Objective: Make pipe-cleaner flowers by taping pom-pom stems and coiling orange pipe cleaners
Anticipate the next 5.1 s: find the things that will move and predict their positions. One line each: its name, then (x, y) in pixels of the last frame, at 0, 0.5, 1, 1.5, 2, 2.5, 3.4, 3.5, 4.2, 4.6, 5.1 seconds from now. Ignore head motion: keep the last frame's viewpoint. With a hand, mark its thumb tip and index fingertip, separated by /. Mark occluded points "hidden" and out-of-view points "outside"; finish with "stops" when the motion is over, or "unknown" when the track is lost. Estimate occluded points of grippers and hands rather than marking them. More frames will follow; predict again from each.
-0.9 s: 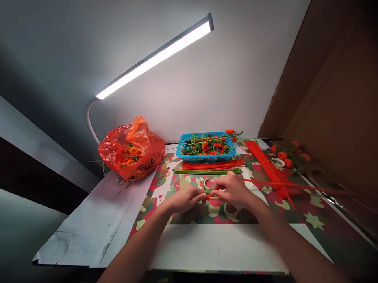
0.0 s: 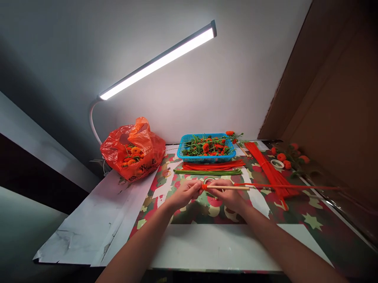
thin wooden stick: (220, 187) (209, 194) (207, 180) (215, 180) (210, 190) (207, 182) (221, 200) (214, 196) (209, 177) (214, 179) (213, 192)
orange pipe cleaner: (269, 186) (268, 184) (268, 187) (268, 186) (264, 180) (261, 181) (265, 184) (262, 181) (255, 181) (254, 184) (256, 178)
left hand: (202, 181)/(198, 194) (204, 189)/(199, 201) (201, 180)/(198, 190) (201, 178)/(200, 189) (203, 186)/(195, 195) (202, 180)/(196, 191) (206, 192)/(196, 201) (206, 190)/(195, 199) (199, 176)/(195, 188) (199, 178)/(193, 189) (204, 188)/(195, 199)
right hand: (207, 188)/(206, 193) (209, 190)/(210, 195) (210, 180)/(207, 184) (209, 185)/(207, 185) (211, 185)/(213, 190) (211, 179)/(213, 185) (215, 199)/(215, 202) (215, 192)/(215, 198) (212, 180)/(209, 183) (211, 182)/(211, 185) (214, 187)/(219, 191)

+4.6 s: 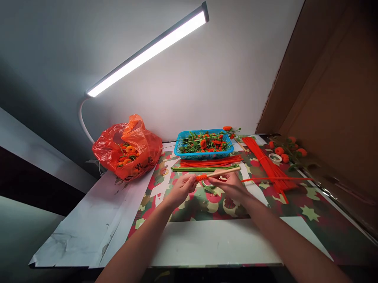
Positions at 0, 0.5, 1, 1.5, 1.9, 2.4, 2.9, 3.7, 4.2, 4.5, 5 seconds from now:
thin wooden stick: (211, 175) (211, 189) (212, 182) (215, 170) (221, 196) (213, 192) (213, 179) (214, 194) (204, 178) (206, 174) (206, 193)
orange pipe cleaner: (252, 179) (254, 173) (250, 170) (251, 175) (254, 179) (248, 171) (244, 165) (242, 171) (237, 169) (237, 171) (239, 173)
left hand: (196, 175)/(191, 187) (202, 185)/(192, 196) (207, 188)/(197, 198) (202, 180)/(198, 191) (206, 198)/(194, 206) (206, 192)/(195, 201) (212, 190)/(211, 193) (210, 192)/(204, 205) (201, 180)/(197, 190) (200, 177)/(198, 186) (204, 191)/(197, 200)
right hand: (208, 179)/(209, 182) (212, 183)/(217, 187) (213, 177)/(216, 184) (211, 176)/(214, 179) (216, 197)/(219, 196) (211, 185)/(216, 188) (211, 175)/(216, 180) (210, 190)/(213, 194) (207, 180)/(208, 186) (206, 179)/(206, 185) (209, 188)/(213, 193)

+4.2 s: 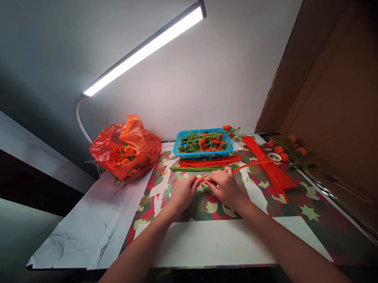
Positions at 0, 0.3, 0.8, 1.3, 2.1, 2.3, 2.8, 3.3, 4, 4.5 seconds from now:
thin wooden stick: (203, 178) (205, 174) (206, 193) (204, 176) (204, 188) (204, 176) (210, 192) (206, 195) (204, 180) (202, 180)
orange pipe cleaner: (236, 169) (237, 171) (239, 173) (237, 172) (238, 173) (237, 178) (243, 180) (237, 179) (206, 178) (204, 179)
left hand: (200, 180)/(196, 190) (199, 177)/(198, 186) (204, 192)/(196, 200) (199, 177)/(196, 188) (201, 186)/(194, 196) (198, 177)/(195, 188) (202, 188)/(195, 199) (201, 192)/(192, 201) (200, 180)/(194, 192) (200, 179)/(193, 192)
right hand: (206, 180)/(208, 186) (205, 179)/(205, 185) (208, 188)/(212, 193) (206, 178)/(206, 184) (207, 185)/(213, 191) (207, 180)/(206, 186) (209, 191)/(211, 194) (212, 192)/(212, 197) (208, 179)/(210, 184) (207, 179)/(207, 182)

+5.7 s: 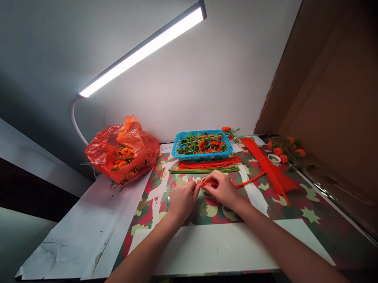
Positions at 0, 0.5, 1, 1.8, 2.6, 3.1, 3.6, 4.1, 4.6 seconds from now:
thin wooden stick: (202, 184) (205, 178) (207, 179) (208, 182) (206, 196) (200, 174) (202, 175) (208, 193) (201, 177)
orange pipe cleaner: (204, 183) (204, 179) (206, 181) (208, 182) (207, 196) (198, 175) (201, 176) (208, 193) (201, 177)
left hand: (198, 185)/(194, 193) (201, 183)/(196, 190) (203, 185)/(197, 189) (204, 186)/(198, 193) (202, 194)/(194, 203) (192, 176)/(191, 189) (194, 178)/(188, 189) (200, 190)/(191, 200) (194, 177)/(189, 190)
right hand: (205, 185)/(207, 185) (211, 175)/(217, 184) (213, 177)/(221, 185) (214, 179)/(221, 184) (212, 192)/(215, 196) (206, 179)/(209, 191) (206, 182)/(221, 191) (210, 183)/(220, 191) (209, 180)/(219, 191)

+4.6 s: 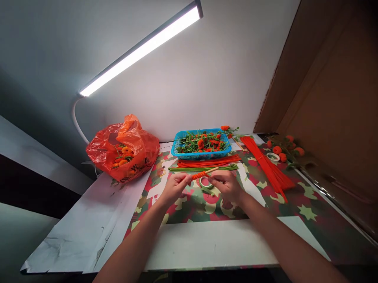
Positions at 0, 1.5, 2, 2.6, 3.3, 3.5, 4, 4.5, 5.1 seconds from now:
thin wooden stick: (199, 175) (202, 181) (199, 172) (205, 188) (199, 172) (200, 177) (201, 184) (198, 173) (204, 185)
orange pipe cleaner: (199, 175) (202, 181) (200, 172) (205, 188) (200, 172) (201, 177) (202, 184) (200, 172) (205, 185)
left hand: (192, 175)/(187, 187) (194, 181)/(187, 191) (193, 173)/(188, 184) (197, 186)/(187, 195) (191, 174)/(182, 185) (192, 177)/(182, 187) (191, 184)/(183, 193) (192, 174)/(181, 185) (194, 184)/(184, 193)
right hand: (207, 177)/(217, 189) (210, 176)/(210, 179) (211, 172)/(207, 174) (213, 184)/(216, 185) (208, 175)/(206, 176) (207, 179)/(207, 180) (212, 180)/(211, 182) (211, 170)/(210, 174) (214, 181)/(217, 183)

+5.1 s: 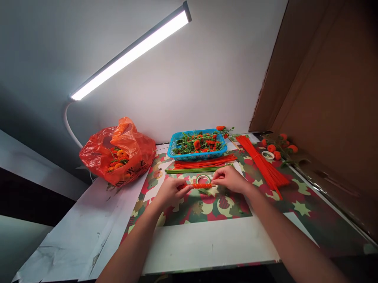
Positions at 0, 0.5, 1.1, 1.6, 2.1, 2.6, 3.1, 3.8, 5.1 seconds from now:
thin wooden stick: (201, 186) (197, 174) (199, 176) (200, 182) (196, 176) (197, 177) (201, 188) (203, 177) (204, 179)
orange pipe cleaner: (202, 186) (198, 174) (200, 175) (201, 182) (197, 176) (198, 177) (203, 188) (205, 175) (206, 177)
left hand: (191, 185)/(181, 194) (188, 176)/(180, 188) (192, 178)/(181, 189) (191, 183)/(182, 193) (191, 178)/(180, 189) (189, 178)/(181, 189) (193, 187)/(183, 195) (198, 178)/(191, 192) (200, 182)/(195, 194)
right hand: (211, 181)/(214, 183) (209, 169)/(212, 176) (206, 172)/(206, 174) (208, 185)/(210, 187) (207, 175)/(207, 179) (209, 176)/(209, 178) (210, 184)/(212, 186) (215, 167)/(213, 169) (215, 169)/(219, 165)

